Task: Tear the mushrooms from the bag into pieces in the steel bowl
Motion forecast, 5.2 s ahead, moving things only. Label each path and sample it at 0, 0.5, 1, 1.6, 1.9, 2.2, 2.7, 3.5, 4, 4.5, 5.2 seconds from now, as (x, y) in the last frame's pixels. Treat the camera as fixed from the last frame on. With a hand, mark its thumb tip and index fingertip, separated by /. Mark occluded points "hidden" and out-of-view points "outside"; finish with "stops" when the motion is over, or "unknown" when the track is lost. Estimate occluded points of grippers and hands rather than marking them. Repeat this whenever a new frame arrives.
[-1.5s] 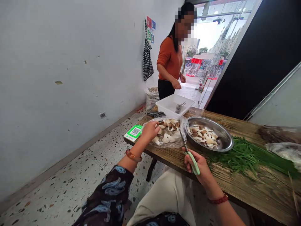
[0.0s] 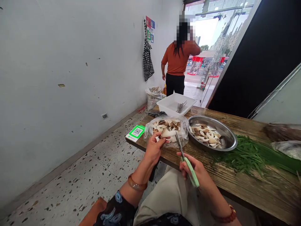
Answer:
green-handled scissors: (186, 161) (186, 163) (188, 164) (184, 159) (183, 157) (189, 157) (195, 159) (210, 162) stops
brown-capped mushroom: (160, 137) (162, 145) (168, 143) (169, 143) (168, 142) (158, 135) (172, 146) (180, 137) (182, 138) (183, 141) (184, 145)
left hand: (168, 138)/(164, 135) (162, 136)/(167, 143) (170, 146)/(169, 142) (171, 143)/(172, 144) (169, 142)/(169, 143) (161, 135)/(161, 135) (174, 150)/(176, 144) (182, 142)/(183, 136) (183, 141)/(186, 138) (183, 146)/(184, 141) (185, 147)/(185, 148)
right hand: (180, 162)/(176, 153) (186, 167)/(183, 153) (186, 167)/(183, 154) (184, 165)/(181, 152) (182, 160)/(178, 153) (187, 159)/(187, 151) (200, 164)/(195, 155) (184, 143)/(181, 135) (188, 144)/(183, 137) (186, 146)/(183, 135) (189, 146)/(184, 141)

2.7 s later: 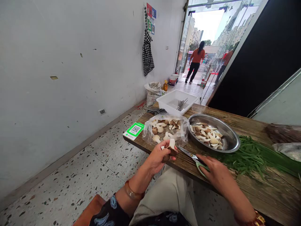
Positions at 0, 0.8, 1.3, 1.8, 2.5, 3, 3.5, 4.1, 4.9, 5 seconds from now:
green-handled scissors: (196, 161) (215, 168) stops
brown-capped mushroom: (172, 147) (180, 137) (183, 139) (184, 141) (185, 146) (204, 125) hidden hidden hidden hidden
small mushroom piece: hidden hidden hidden hidden hidden hidden (191, 138) (186, 144) (181, 147) (182, 146)
left hand: (174, 152)/(176, 144) (183, 143)/(184, 136) (184, 142)/(187, 139) (184, 147)/(185, 142) (186, 148)/(186, 149) (205, 122)/(206, 118) (192, 123)/(196, 124) (186, 148)/(187, 146) (181, 150)/(183, 150) (182, 151)/(184, 149)
right hand: (200, 165)/(195, 155) (185, 144)/(182, 136) (189, 144)/(184, 137) (187, 147)/(184, 135) (190, 147)/(185, 141) (217, 128)/(218, 120) (193, 146)/(192, 138) (188, 150)/(186, 145) (184, 152)/(182, 148) (185, 151)/(184, 147)

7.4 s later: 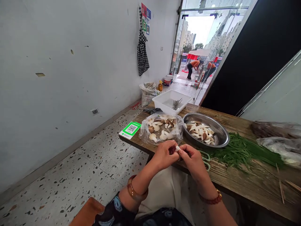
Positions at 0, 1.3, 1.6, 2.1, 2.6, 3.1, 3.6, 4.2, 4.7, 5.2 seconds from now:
green-handled scissors: (205, 159) (205, 159) (205, 159) (205, 159) (205, 159) (189, 160) (191, 149) (185, 130) (197, 134) (204, 137)
white-stemmed mushroom: hidden hidden hidden (158, 130) (164, 139) (159, 153) (156, 146) (164, 135) (168, 133) (166, 140)
left hand: (177, 153)/(176, 154) (159, 129)/(160, 128) (164, 134)/(161, 134) (161, 129)/(161, 127) (164, 137)/(166, 137) (163, 148)/(165, 149) (160, 144)/(161, 146) (164, 135)/(164, 137) (168, 134)/(166, 136) unknown
right hand: (178, 150)/(178, 155) (185, 155)/(181, 151) (182, 157)/(178, 154) (183, 156)/(178, 154) (198, 160)/(194, 154) (199, 165)/(196, 157) (201, 163)/(197, 148) (177, 151)/(173, 140) (178, 149)/(175, 145) (179, 145)/(175, 137)

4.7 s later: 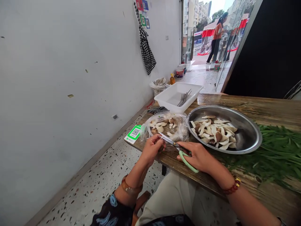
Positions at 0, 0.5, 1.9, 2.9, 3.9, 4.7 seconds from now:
white-stemmed mushroom: (161, 140) (157, 151) stops
brown-capped mushroom: hidden hidden (158, 123) (163, 130) hidden (164, 132)
right hand: (179, 156)/(176, 151) (180, 151)/(175, 141) (181, 153)/(178, 139) stops

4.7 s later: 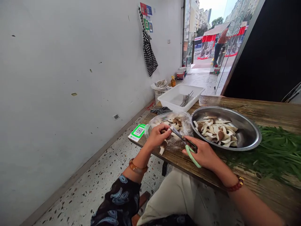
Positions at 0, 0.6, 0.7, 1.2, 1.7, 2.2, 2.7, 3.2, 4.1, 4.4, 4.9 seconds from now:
green-handled scissors: (186, 144) (187, 147) (187, 147) (186, 148) (204, 160) (214, 160) stops
brown-capped mushroom: (168, 129) (170, 132) (169, 132) (153, 148) (160, 147) (158, 138) (160, 132) (165, 132) (166, 131) stops
left hand: (173, 131)/(172, 131) (175, 133)/(171, 135) (174, 133)/(170, 135) (152, 142)/(154, 140) (161, 150)/(162, 141) (160, 143)/(159, 137) (160, 135)/(161, 134) (165, 135)/(165, 134) (167, 136)/(166, 134) stops
right hand: (184, 150)/(182, 138) (184, 150)/(180, 146) (184, 150)/(181, 146) (190, 151)/(186, 142) (210, 162)/(203, 153) (161, 142)/(159, 138) (163, 136)/(161, 132) (166, 132)/(166, 133) stops

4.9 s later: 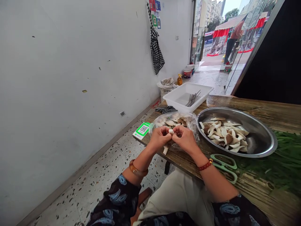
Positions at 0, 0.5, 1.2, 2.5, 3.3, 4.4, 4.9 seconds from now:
white-stemmed mushroom: (166, 149) (166, 149) (166, 147) (184, 117) (200, 107) (175, 129) (174, 130)
brown-capped mushroom: (171, 132) (172, 136) (180, 128) hidden hidden hidden hidden
left hand: (173, 135)/(171, 135) (170, 137)/(171, 136) (162, 147)/(165, 145) (190, 118)/(188, 115) (198, 101)/(199, 103) (175, 131)/(175, 130) (174, 130)/(174, 131)
right hand: (172, 134)/(172, 134) (172, 136)/(172, 135) (175, 129)/(175, 129) (199, 114)/(199, 106) (210, 111)/(209, 109) (176, 129)/(175, 130) (175, 130)/(173, 129)

